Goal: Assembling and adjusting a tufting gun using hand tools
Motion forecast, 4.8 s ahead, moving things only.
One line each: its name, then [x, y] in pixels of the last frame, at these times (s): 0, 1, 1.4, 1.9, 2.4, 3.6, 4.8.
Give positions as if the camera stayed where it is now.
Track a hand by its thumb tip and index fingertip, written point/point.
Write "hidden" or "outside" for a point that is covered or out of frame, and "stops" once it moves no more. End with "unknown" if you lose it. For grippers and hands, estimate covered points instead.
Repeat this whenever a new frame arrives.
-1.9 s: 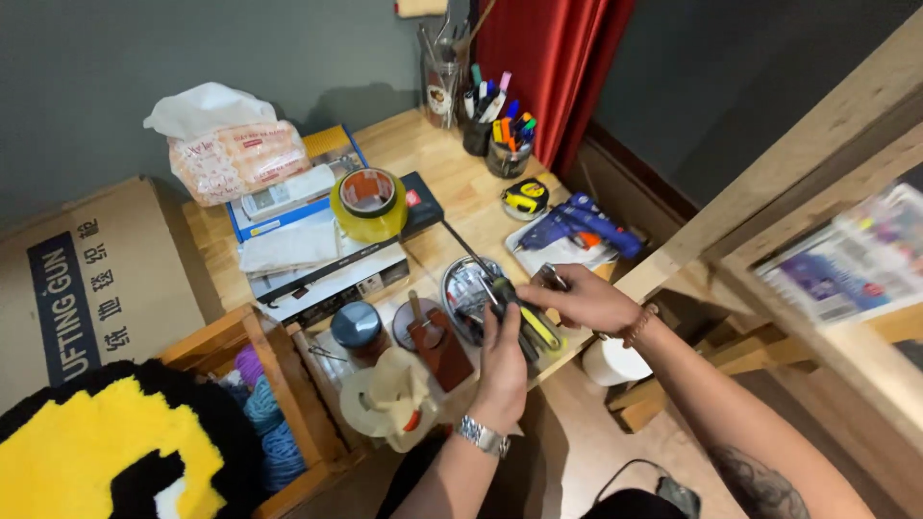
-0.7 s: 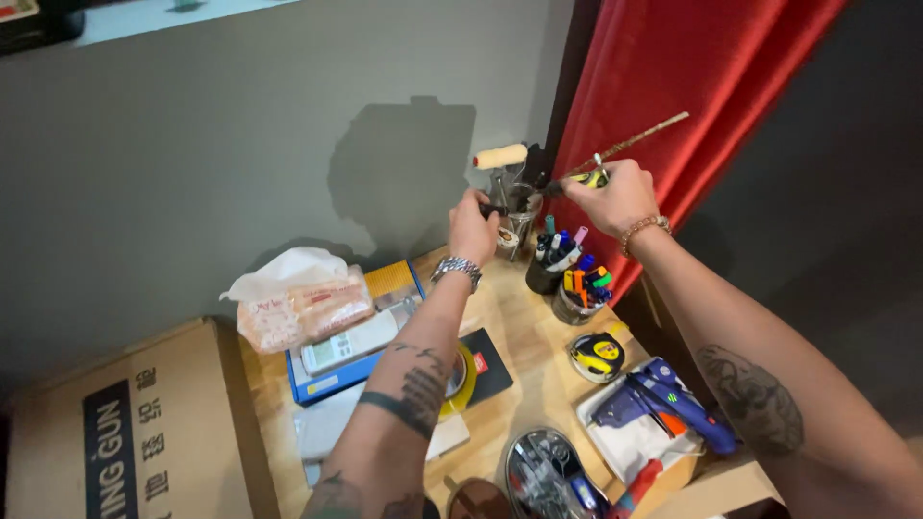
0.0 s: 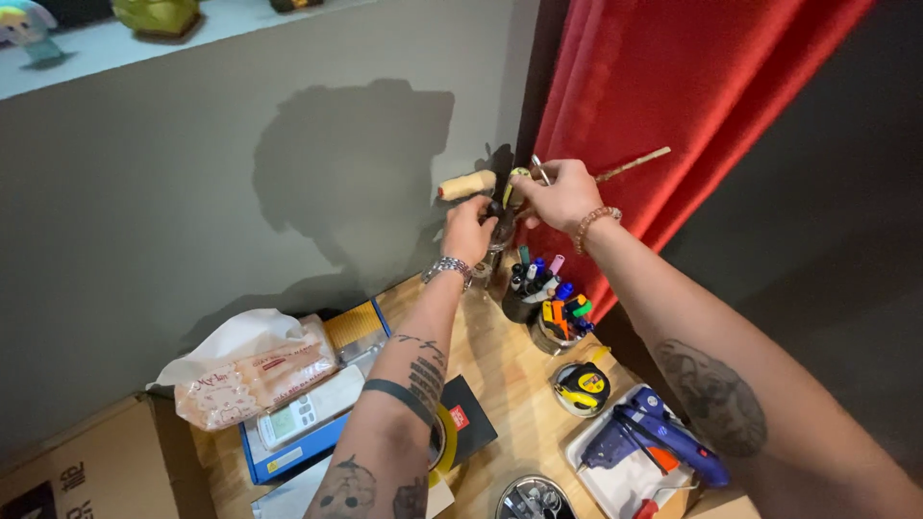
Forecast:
yellow and black screwdriver: [513, 189] [499, 203] [488, 208] [506, 210] stops
small metal wrench: [541, 170] outside outside outside outside outside outside
left hand: [494, 220]/[490, 204] [505, 216]/[493, 175] [487, 215]/[485, 189] [545, 211]/[546, 188] outside outside outside
right hand: [508, 182]/[526, 177] outside outside outside outside outside outside

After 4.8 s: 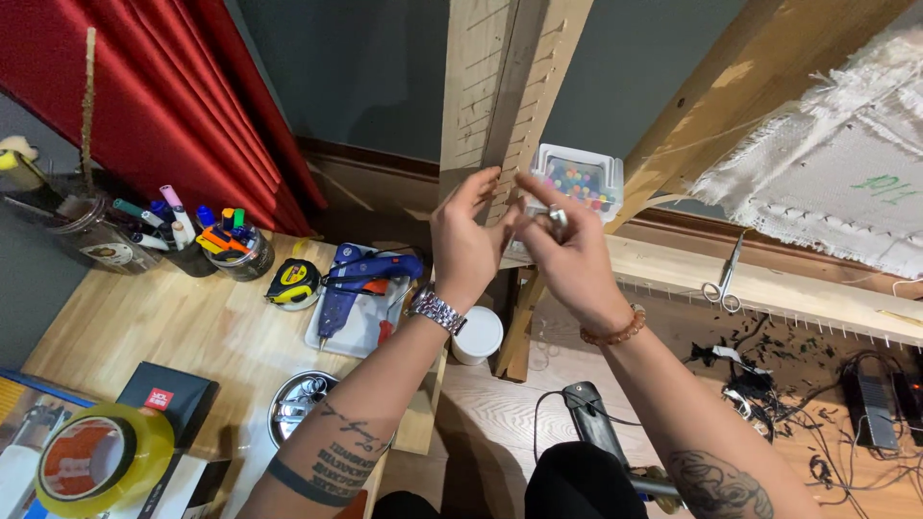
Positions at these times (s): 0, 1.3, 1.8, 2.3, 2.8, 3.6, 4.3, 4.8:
small metal wrench: [558, 221] [640, 378] [714, 415] [770, 429] [706, 395] [648, 372] [635, 343] [634, 347]
black leather pouch: [593, 420] [593, 420] [593, 420] [603, 432] [563, 437] [560, 447] [586, 376] [596, 374]
left hand: [523, 206]/[497, 170] [589, 367]/[572, 357] [593, 409]/[583, 413] [603, 423]/[594, 425] [577, 436]/[558, 428] [568, 466]/[565, 449] [590, 413]/[580, 387] [605, 406]/[600, 384]
right hand: [519, 225]/[518, 180] [640, 387]/[640, 383] [707, 422]/[719, 435] [751, 425]/[745, 441] [713, 410]/[703, 402] [645, 376]/[640, 382] [642, 336]/[641, 334] [642, 349]/[645, 346]

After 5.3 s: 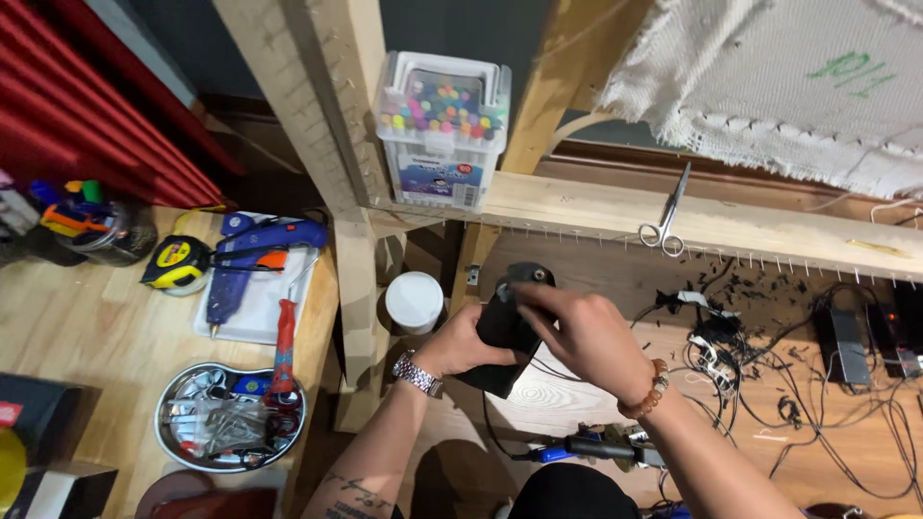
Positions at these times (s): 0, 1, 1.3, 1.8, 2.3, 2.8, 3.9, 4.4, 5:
black leather pouch: [505, 334] [320, 409] [264, 427] [207, 454] [179, 387] [125, 327] [140, 295] [158, 290] [132, 300]
left hand: [523, 359]/[516, 336] [363, 414]/[354, 380] [320, 415]/[311, 378] [254, 389]/[260, 359] [148, 320]/[186, 336] [43, 322]/[85, 348] [80, 306]/[102, 319] [104, 296]/[111, 311] [110, 301]/[75, 333]
right hand: [523, 312]/[513, 294] [291, 358]/[294, 346] [236, 405]/[244, 401] [199, 385]/[147, 378] [164, 344]/[207, 283] [248, 336]/[259, 307] [287, 362]/[281, 330] [276, 369]/[273, 336] [292, 385]/[285, 350]

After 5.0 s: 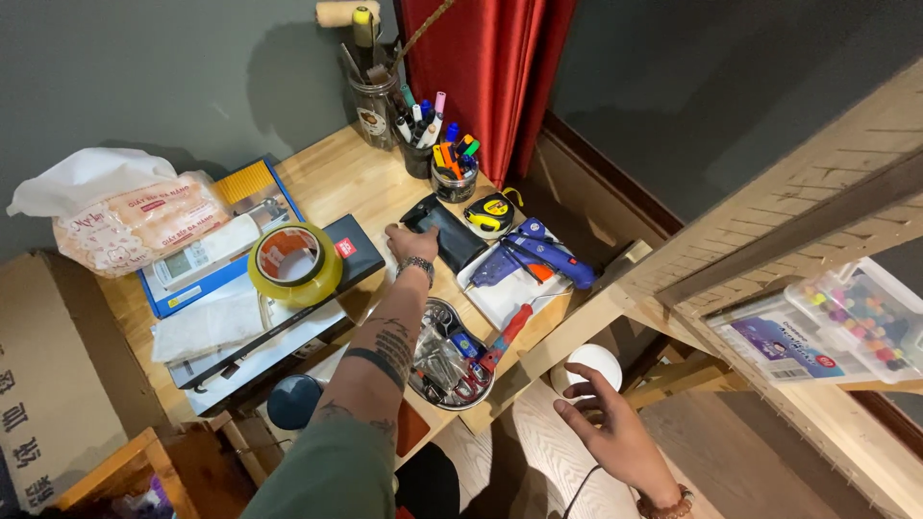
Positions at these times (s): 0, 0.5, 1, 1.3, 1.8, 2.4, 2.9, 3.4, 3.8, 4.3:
left hand: [435, 226]/[401, 229] [415, 207]/[406, 210] [412, 215]/[410, 207] [432, 204]/[427, 191] [438, 224]/[423, 210] [429, 191]/[420, 180] [431, 207]/[405, 214] [446, 215]/[423, 197] [473, 218]/[469, 221] [518, 222]/[496, 248]
right hand: [561, 403]/[562, 371] [572, 428]/[578, 391] [558, 425]/[563, 386] [558, 428]/[561, 388] [542, 395]/[542, 367] [527, 339]/[525, 325] [537, 348]/[537, 334] [535, 345]/[540, 331] [537, 315]/[540, 314] [541, 313]/[550, 311]

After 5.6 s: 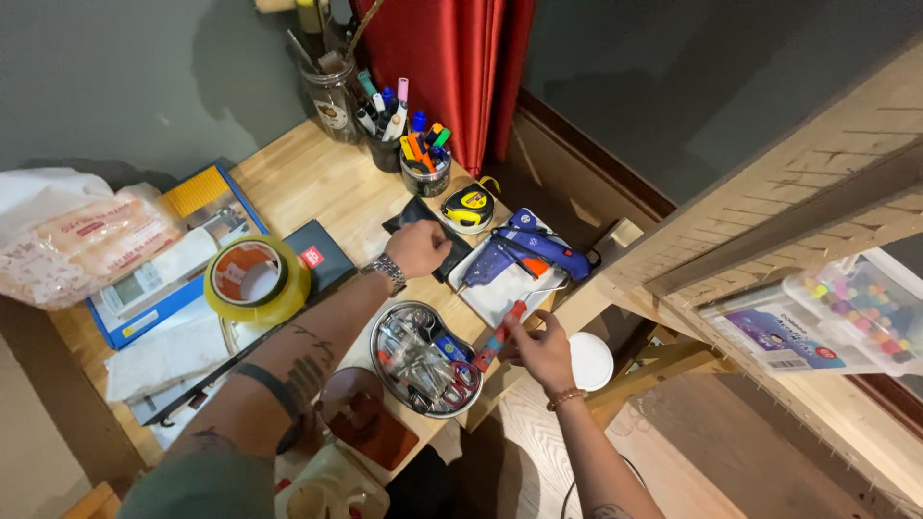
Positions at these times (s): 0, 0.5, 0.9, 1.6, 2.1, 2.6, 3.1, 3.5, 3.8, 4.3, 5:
oval metal tray of small parts: [425, 359] [428, 357] [441, 342] stops
brown wooden yarn holder: [366, 418] [366, 418] [366, 418] [374, 413] [382, 405] stops
left hand: [449, 243]/[446, 245] [400, 295]/[397, 302] [421, 298]/[411, 290] [381, 354]/[349, 373] [384, 336]/[362, 359] [371, 328]/[353, 346] [302, 238]/[310, 216] [424, 255]/[414, 254] [516, 260]/[525, 251] outside outside
right hand: [498, 315]/[531, 319] [487, 390]/[484, 382] [486, 427]/[489, 428] [383, 474]/[410, 427] [388, 457]/[416, 422] [377, 460]/[410, 409] [424, 392]/[428, 403] [542, 371]/[527, 393] [679, 442]/[664, 457] outside outside

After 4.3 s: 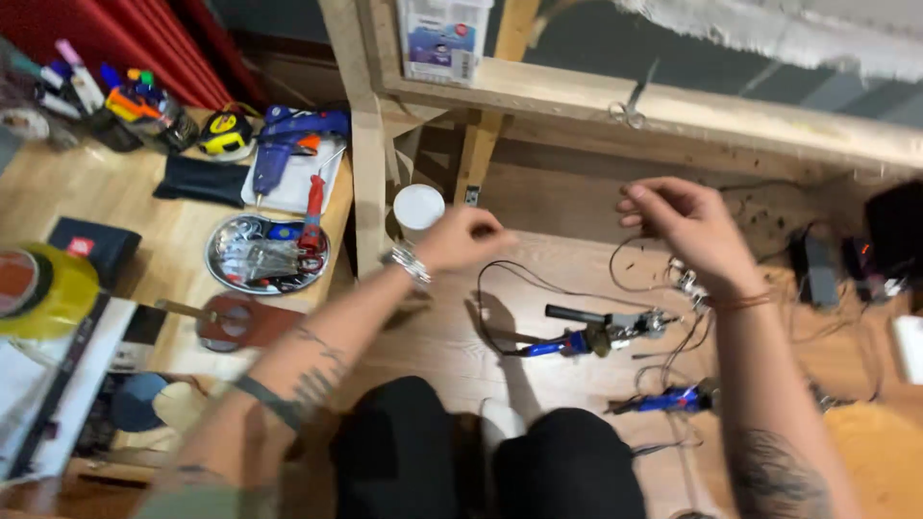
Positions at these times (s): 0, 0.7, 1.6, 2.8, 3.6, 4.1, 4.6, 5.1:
blue-handled tufting gun: [598, 333] [616, 334] [523, 210] [511, 210] stops
blue-handled tufting gun: [707, 396] [707, 396] [707, 396] [707, 396] [723, 396] [717, 395] [733, 396] [697, 379]
left hand: [513, 243]/[504, 240] [602, 336]/[584, 330] [529, 219]/[518, 226] [722, 410]/[711, 384] [750, 419]/[726, 402] [735, 411]/[719, 396] [756, 405]/[741, 397] [698, 379]/[677, 374]
right hand: [622, 190]/[616, 189] [586, 355]/[616, 357] [519, 217]/[525, 218] [656, 513]/[646, 510] outside outside [674, 478]/[681, 471] [669, 449]/[675, 445]

